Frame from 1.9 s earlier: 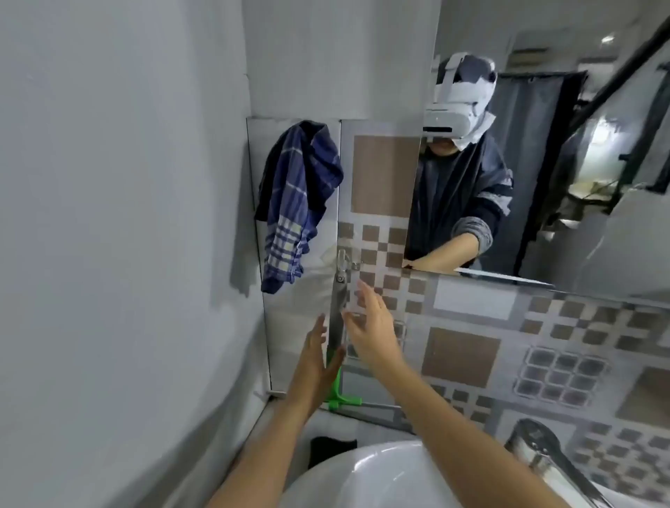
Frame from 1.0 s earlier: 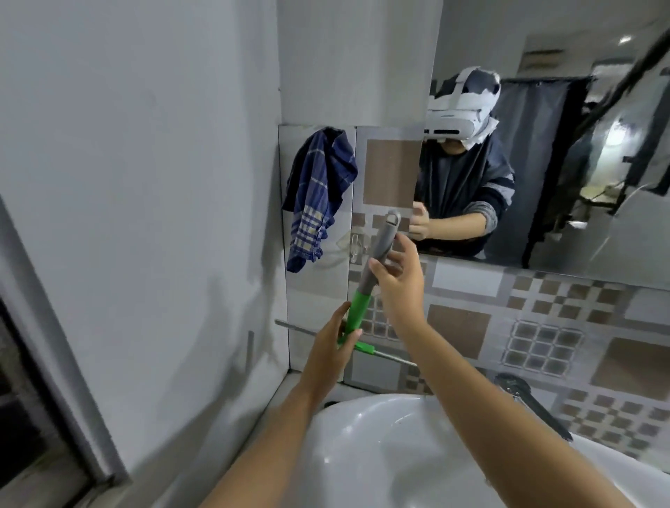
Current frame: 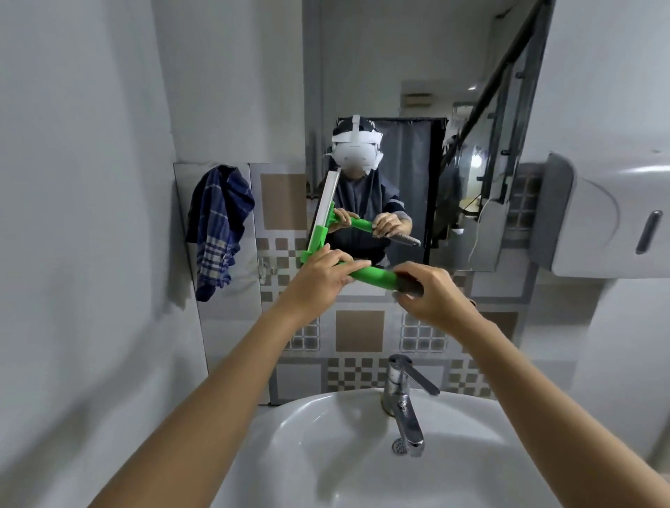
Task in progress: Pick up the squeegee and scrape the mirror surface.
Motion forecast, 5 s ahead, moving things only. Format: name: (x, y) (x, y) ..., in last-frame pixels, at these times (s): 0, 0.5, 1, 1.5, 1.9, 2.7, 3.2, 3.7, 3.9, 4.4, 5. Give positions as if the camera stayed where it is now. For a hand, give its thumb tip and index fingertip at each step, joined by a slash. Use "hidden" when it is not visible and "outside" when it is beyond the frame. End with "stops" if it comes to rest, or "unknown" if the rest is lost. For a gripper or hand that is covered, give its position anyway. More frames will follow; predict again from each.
green and gray squeegee: (364, 273) (385, 128) outside outside outside outside (510, 47) (456, 102) (433, 100) (367, 57) (397, 64)
left hand: (345, 276)/(363, 256) (367, 145)/(367, 112) (367, 117)/(332, 93) (361, 140)/(332, 103) (362, 139)/(330, 102) (361, 143)/(327, 111) (360, 147)/(328, 107) (353, 165)/(330, 118) (346, 172)/(329, 124) (342, 174)/(328, 127) (356, 193)/(328, 146)
right hand: (396, 296)/(387, 274) (402, 151)/(399, 123) outside outside outside (527, 11)/outside (504, 87)/(506, 78) (439, 128)/(440, 128) (416, 123)/(416, 125) (361, 90)/(372, 85) (411, 92)/(417, 72)

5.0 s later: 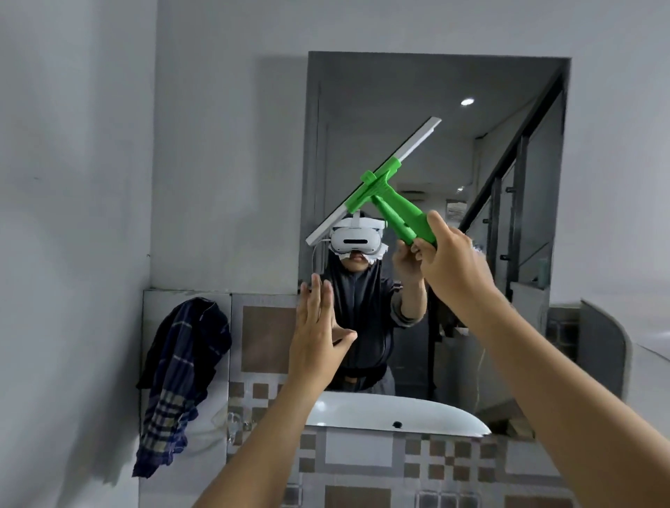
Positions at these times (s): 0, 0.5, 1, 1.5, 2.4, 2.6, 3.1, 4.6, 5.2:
green and gray squeegee: (405, 211) (460, 230) (487, 251) (496, 284) (445, 321) (422, 310) (377, 287) (499, 329) (466, 375)
left hand: (355, 334)/(325, 280) (358, 333)/(324, 278) (362, 333)/(323, 277) (357, 335)/(324, 279) (348, 339)/(323, 285) (343, 339)/(324, 286) (338, 356)/(321, 304) (356, 379)/(319, 322) (345, 385)/(322, 327)
right hand: (420, 236)/(425, 214) (484, 252)/(481, 227) (507, 278)/(509, 256) (512, 322)/(516, 290) (425, 337)/(424, 337) (405, 328)/(405, 329) (368, 316)/(378, 311) (515, 366)/(518, 340) (454, 402)/(456, 403)

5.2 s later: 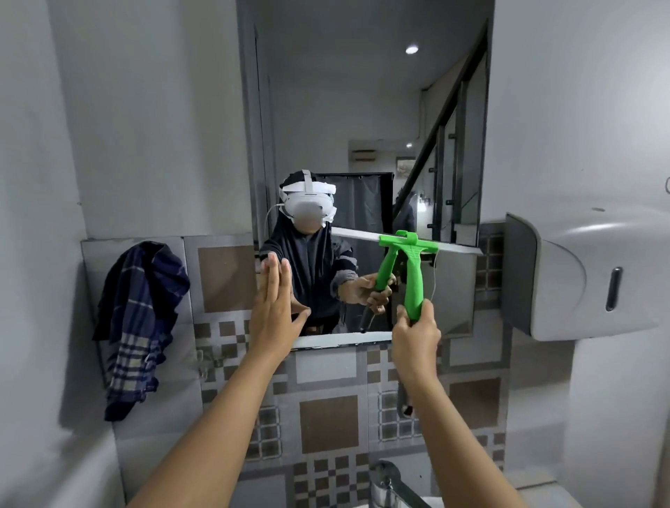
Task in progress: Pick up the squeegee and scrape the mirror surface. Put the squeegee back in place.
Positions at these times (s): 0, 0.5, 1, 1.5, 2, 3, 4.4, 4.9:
green and gray squeegee: (414, 282) (359, 279) (332, 261) (348, 256) (387, 253) (446, 315) (333, 380) (335, 396)
left hand: (309, 311)/(281, 259) (293, 328)/(278, 278) (309, 337)/(277, 294) (312, 336)/(274, 302) (313, 333)/(274, 301) (291, 271)/(265, 240) (273, 279)/(258, 243) (302, 328)/(293, 294)
right hand: (404, 305)/(406, 307) (344, 292)/(345, 296) (332, 296)/(343, 283) (373, 287)/(373, 259) (417, 272)/(412, 244) (447, 347)/(453, 333) (326, 424)/(330, 414) (340, 434)/(341, 416)

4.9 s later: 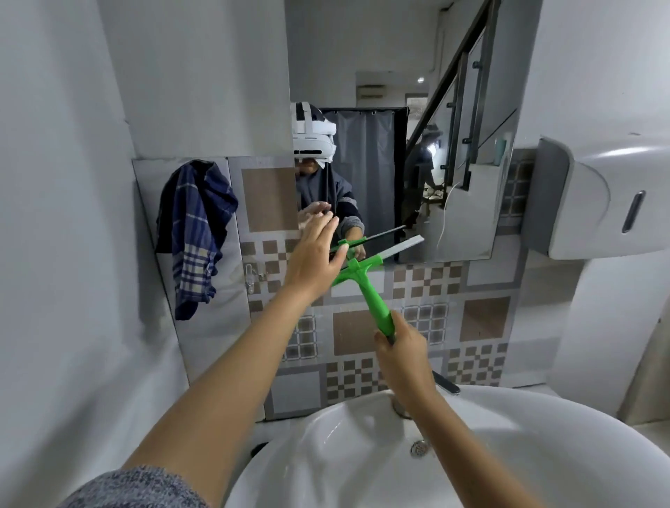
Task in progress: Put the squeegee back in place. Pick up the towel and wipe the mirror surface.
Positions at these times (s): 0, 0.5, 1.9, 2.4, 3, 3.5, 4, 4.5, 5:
green and gray squeegee: (374, 300) (421, 287) (250, 346) (240, 366) (256, 380) (255, 379) (256, 373) (261, 377) (261, 377)
left hand: (345, 243)/(334, 213) (418, 300)/(416, 265) (259, 368)/(244, 332) (247, 388)/(233, 360) (260, 400)/(252, 371) (262, 397)/(248, 371) (262, 386)/(252, 361) (171, 245)/(166, 230) (183, 191)/(181, 167)
right hand: (379, 328)/(379, 316) (449, 297)/(429, 270) (257, 332)/(263, 295) (241, 356)/(241, 321) (261, 369)/(262, 335) (259, 368)/(257, 336) (259, 363)/(257, 334) (245, 250)/(246, 232) (197, 218)/(199, 206)

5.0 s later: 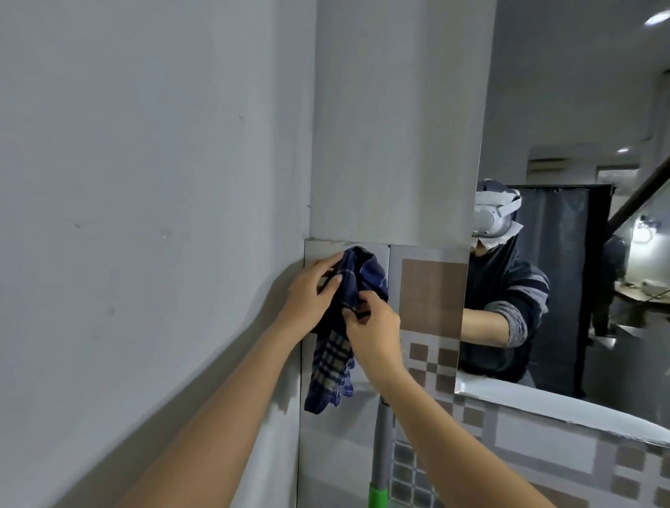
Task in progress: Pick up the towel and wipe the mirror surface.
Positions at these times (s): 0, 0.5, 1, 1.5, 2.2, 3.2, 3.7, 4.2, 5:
blue plaid towel: (345, 319) (398, 316) (575, 470) outside outside outside outside (650, 26) (583, 53)
left hand: (341, 275)/(343, 251) (368, 249)/(363, 231) (522, 362)/(531, 335) (629, 362)/(626, 359) (529, 496)/(491, 502) (640, 464)/(631, 433) (564, 237)/(564, 233) (544, 213)/(531, 175) (525, 229)/(522, 184)
right hand: (348, 305)/(351, 292) (412, 230)/(394, 229) (583, 311)/(564, 305) outside outside (650, 474)/(646, 452) outside outside (515, 28)/outside

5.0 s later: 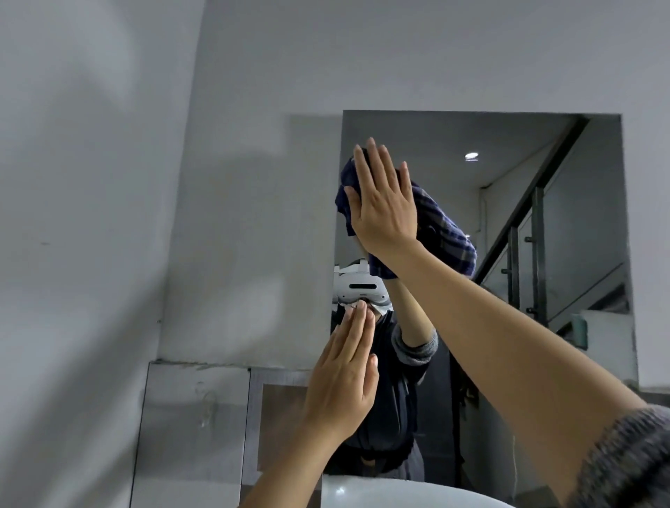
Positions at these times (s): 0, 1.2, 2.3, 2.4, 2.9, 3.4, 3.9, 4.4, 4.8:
blue plaid towel: (400, 215) (560, 252) (584, 286) (574, 304) (407, 304) (589, 341) (475, 407) (471, 397) (596, 454)
left hand: (373, 355)/(369, 312) (390, 363)/(361, 321) (389, 380)/(362, 333) (389, 383)/(362, 335) (382, 416)/(358, 365) (387, 423)/(356, 372) (387, 482)/(350, 425) (380, 490)/(344, 434) (363, 429)/(335, 383)
right hand: (352, 185)/(362, 147) (570, 206)/(608, 187) (564, 239)/(592, 212) (571, 255)/(606, 234) (359, 285)/(361, 251) (532, 302)/(532, 266) (461, 356)/(492, 334) (402, 403)/(375, 372) (589, 403)/(615, 375)

